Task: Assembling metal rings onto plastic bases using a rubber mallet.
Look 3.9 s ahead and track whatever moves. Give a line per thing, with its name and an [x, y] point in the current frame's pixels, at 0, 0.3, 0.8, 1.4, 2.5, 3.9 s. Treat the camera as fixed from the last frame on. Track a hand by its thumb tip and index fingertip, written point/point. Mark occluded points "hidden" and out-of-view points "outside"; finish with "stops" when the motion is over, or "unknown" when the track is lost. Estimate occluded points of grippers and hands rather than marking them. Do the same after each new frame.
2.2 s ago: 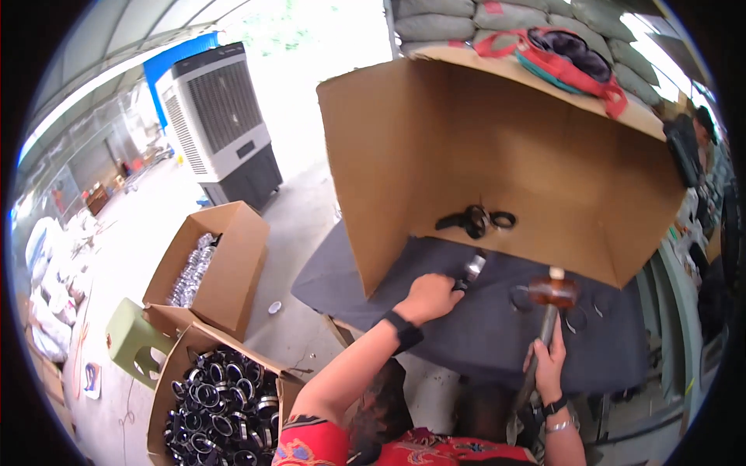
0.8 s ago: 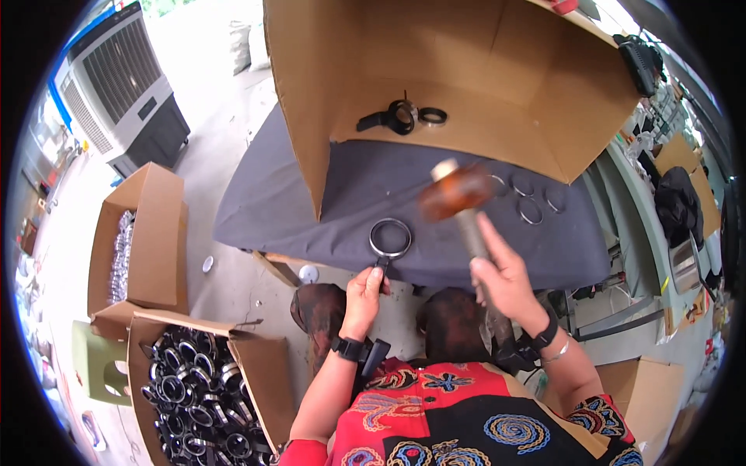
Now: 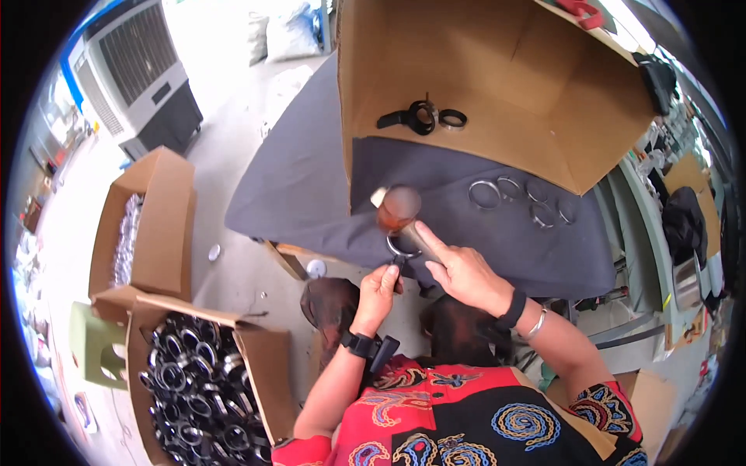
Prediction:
rubber mallet with amber head: [414, 231] [435, 197] [459, 244] [563, 222] [550, 233] [547, 231]
left hand: [394, 268]/[400, 286] [395, 269]/[400, 287] [392, 267]/[399, 283] [188, 338]/[189, 328] [316, 267]/[307, 254] [333, 270]/[324, 268]
right hand: [438, 258]/[433, 211] [450, 237]/[446, 194] [466, 275]/[468, 238] [558, 233]/[561, 219] [536, 252]/[538, 251] [534, 249]/[539, 249]

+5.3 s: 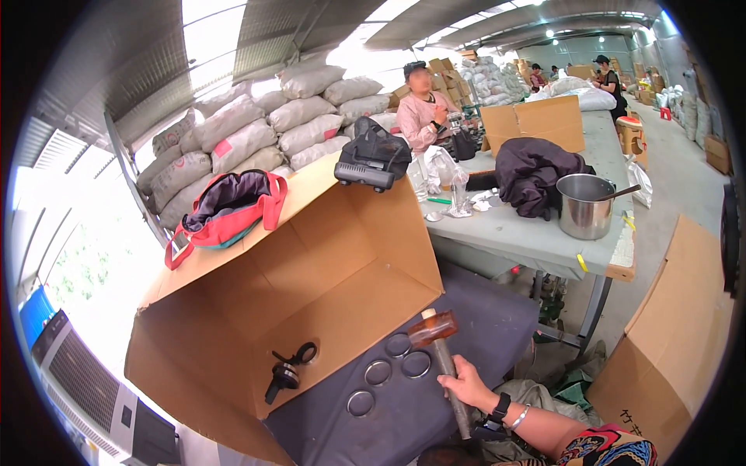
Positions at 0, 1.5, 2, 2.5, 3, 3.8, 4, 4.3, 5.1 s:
rubber mallet with amber head: [441, 349] [443, 349] [443, 347] [443, 348] [473, 309] [472, 314] stops
right hand: [438, 378]/[445, 371] [441, 376]/[446, 368] [441, 375]/[447, 367] [441, 374]/[446, 367] [465, 334]/[472, 330] [464, 340]/[471, 336] stops

